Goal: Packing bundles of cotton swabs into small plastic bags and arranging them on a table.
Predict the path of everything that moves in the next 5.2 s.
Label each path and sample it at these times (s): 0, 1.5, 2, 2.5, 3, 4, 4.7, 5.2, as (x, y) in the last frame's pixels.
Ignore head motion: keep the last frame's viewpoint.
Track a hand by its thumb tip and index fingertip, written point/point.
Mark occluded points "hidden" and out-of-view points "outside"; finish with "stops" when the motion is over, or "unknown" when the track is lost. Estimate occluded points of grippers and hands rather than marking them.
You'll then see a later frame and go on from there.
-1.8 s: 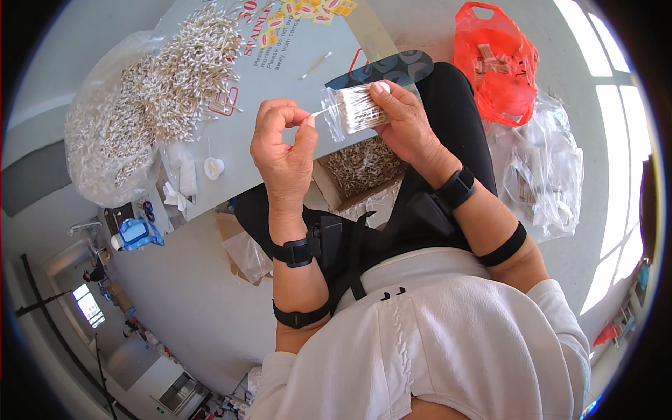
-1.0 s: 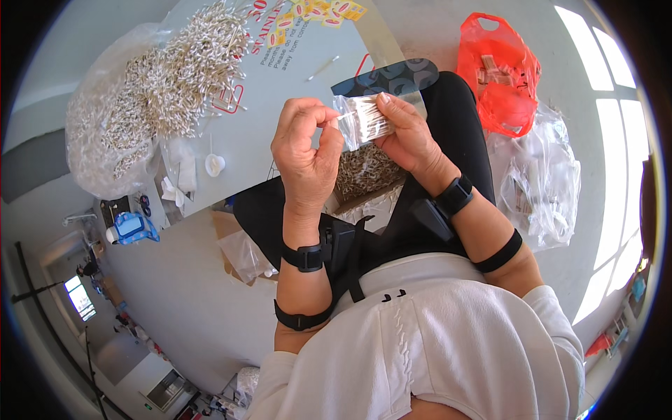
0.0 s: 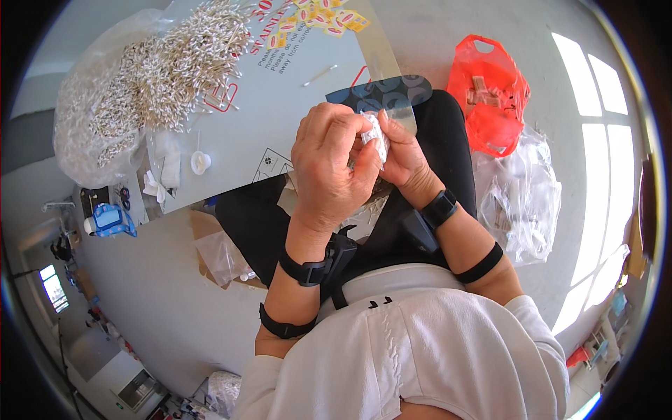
small clear bag of cotton swabs: (374, 136) (388, 127) (380, 130) (362, 129) (357, 138) (349, 141) (347, 141) (343, 145)
cotton swab: (319, 76) (319, 76) (320, 73) (319, 122) (327, 141) (334, 145) (335, 144) (341, 145)
left hand: (368, 142)/(363, 131) (303, 144)/(303, 147) (305, 88)/(301, 85) (287, 149)/(284, 147) (293, 162)/(293, 157) (298, 163)/(302, 156) (299, 163)/(303, 158) (303, 164)/(310, 158)

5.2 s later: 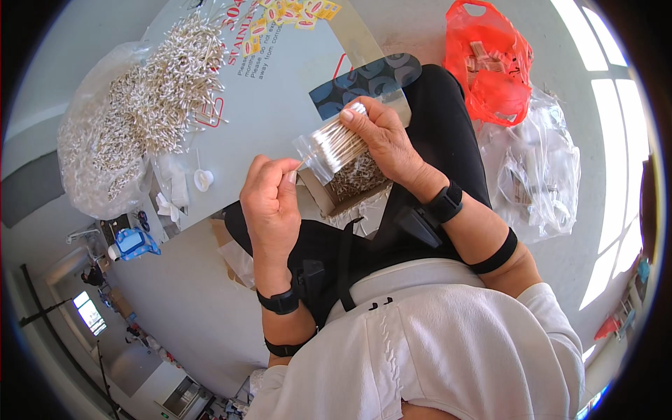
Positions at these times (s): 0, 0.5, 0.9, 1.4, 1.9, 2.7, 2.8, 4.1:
small clear bag of cotton swabs: (331, 145) (338, 149) (340, 150) (342, 148) (345, 150) (342, 141) stops
cotton swab: (310, 156) (322, 152) (327, 150) hidden hidden hidden hidden hidden
left hand: (291, 172)/(296, 166) (315, 160)/(315, 154) (322, 158)/(321, 153) (325, 154)/(319, 155) (339, 150)/(321, 136) (325, 153)/(321, 144) stops
right hand: (344, 112)/(344, 124) (350, 109)/(339, 123) (351, 110)/(338, 125) (354, 107)/(341, 120) (356, 110)/(337, 130) (353, 105)/(349, 122) (350, 107)/(351, 124) (360, 100)/(347, 122)

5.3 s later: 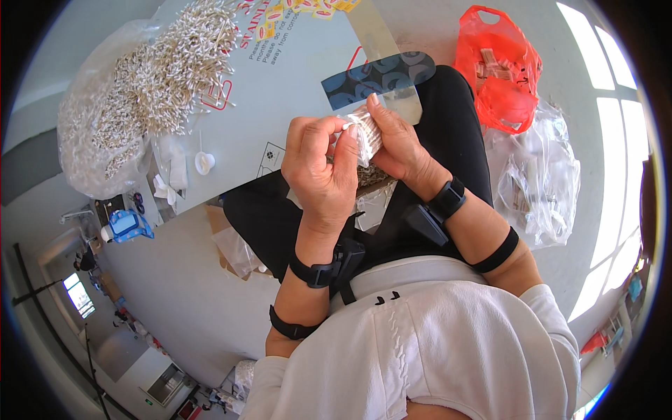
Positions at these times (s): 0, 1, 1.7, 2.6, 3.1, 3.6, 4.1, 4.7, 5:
small clear bag of cotton swabs: (360, 134) (367, 125) (362, 127) (359, 122) (359, 121) (359, 120) (357, 123) stops
cotton swab: hidden (303, 121) (321, 101) (322, 90) stops
left hand: (350, 131)/(344, 124) (276, 140)/(276, 140) (301, 106)/(303, 108) (338, 126)/(333, 117) (328, 121)/(329, 116) (332, 122)/(331, 112) (332, 123)/(328, 123) (315, 123)/(316, 128) (316, 123)/(316, 117)
right hand: (374, 94)/(348, 114) (387, 84)/(365, 101) (387, 86)/(366, 102) (376, 91)/(368, 107) (370, 96)/(371, 103) (368, 97)/(372, 104) (365, 98)/(372, 105) (372, 91)/(363, 109) (377, 89)/(366, 108)

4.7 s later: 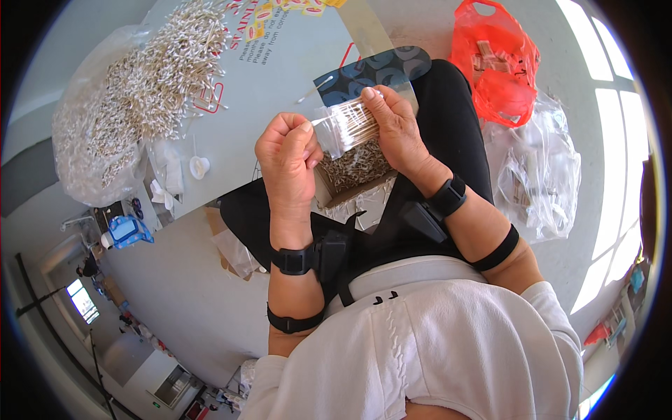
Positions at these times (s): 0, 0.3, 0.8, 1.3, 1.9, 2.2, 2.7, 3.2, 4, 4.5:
small clear bag of cotton swabs: (346, 126) (350, 123) (358, 112) (392, 82) (389, 86) (380, 92) (368, 104) (366, 108) (359, 115) (358, 120)
cotton swab: (315, 89) (315, 89) (315, 89) (315, 89) (315, 91) (317, 89) (319, 114) (324, 117) (330, 116) (341, 112)
cotton swab: (326, 119) (332, 114) (304, 114) (338, 151) hidden hidden hidden hidden hidden hidden
left hand: (308, 124)/(309, 129) (309, 125)/(309, 118) (277, 123)/(279, 122) (319, 157)/(315, 155) (304, 107)/(296, 101) (303, 111)/(299, 111) (298, 132)/(293, 130) (301, 134)/(298, 131) (312, 128)/(310, 127) (327, 118)/(323, 114)
right hand: (366, 89)/(358, 108) (372, 87)/(361, 106) (384, 79)/(369, 95) (419, 64)/(396, 72) (412, 67)/(390, 76) (406, 67)/(385, 78) (394, 72)/(380, 87) (389, 73)/(378, 90) (380, 79)/(374, 99) (375, 82)/(364, 102)

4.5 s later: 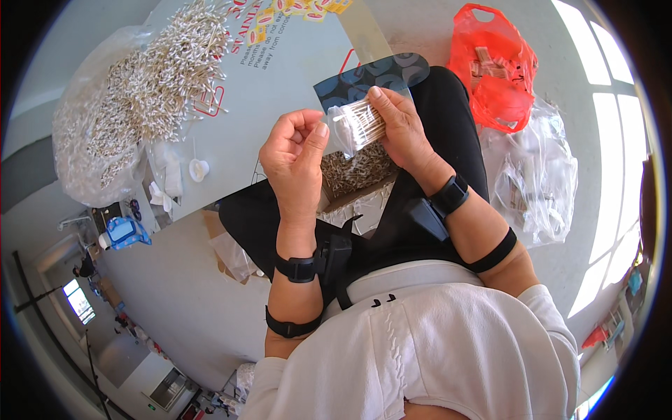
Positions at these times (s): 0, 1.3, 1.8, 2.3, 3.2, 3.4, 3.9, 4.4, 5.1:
small clear bag of cotton swabs: (357, 126) (357, 130) (356, 132) (355, 128) (372, 124) (368, 124) (364, 115) (354, 123) (348, 131)
cotton swab: hidden hidden hidden hidden hidden (219, 84) (244, 105) (310, 141) (325, 138)
left hand: (327, 124)/(322, 119) (343, 119)/(338, 112) (338, 121)/(332, 116) (327, 118)/(326, 113) (226, 81)/(222, 87) (224, 93)/(222, 98) (251, 116)/(252, 118) (287, 160)/(287, 156) (306, 154)/(307, 150)
right hand: (374, 88)/(362, 107) (371, 91)/(359, 106) (370, 92)/(357, 109) (375, 91)/(359, 107) (388, 88)/(372, 103) (384, 86)/(368, 101) (380, 83)/(360, 99) (373, 85)/(360, 103) (365, 92)/(357, 110)

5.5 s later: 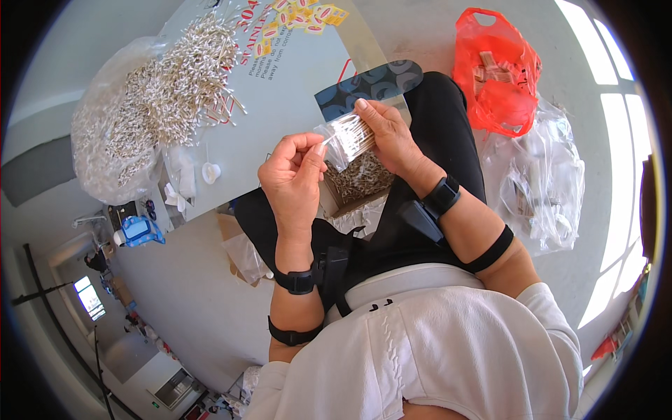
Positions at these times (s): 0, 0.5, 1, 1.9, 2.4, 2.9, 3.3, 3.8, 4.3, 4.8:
small clear bag of cotton swabs: (346, 139) (348, 140) (356, 142) (349, 126) (340, 131) (340, 127) (330, 128) (337, 130) (337, 124) (341, 123)
left hand: (322, 145)/(318, 139) (332, 134)/(323, 126) (342, 130)/(337, 126) (365, 136)/(337, 119) (333, 123)/(327, 125) (331, 126)/(323, 119) (343, 131)/(330, 115) (346, 133)/(337, 116) (345, 131)/(336, 118) (336, 126)/(330, 126)
right hand: (360, 99)/(352, 120) (358, 99)/(348, 119) (361, 103)/(349, 119) (371, 96)/(347, 110) (361, 105)/(348, 116) (360, 105)/(348, 115) (352, 126)/(346, 102) (350, 136)/(343, 118) (353, 121)/(348, 113) (352, 121)/(349, 114)

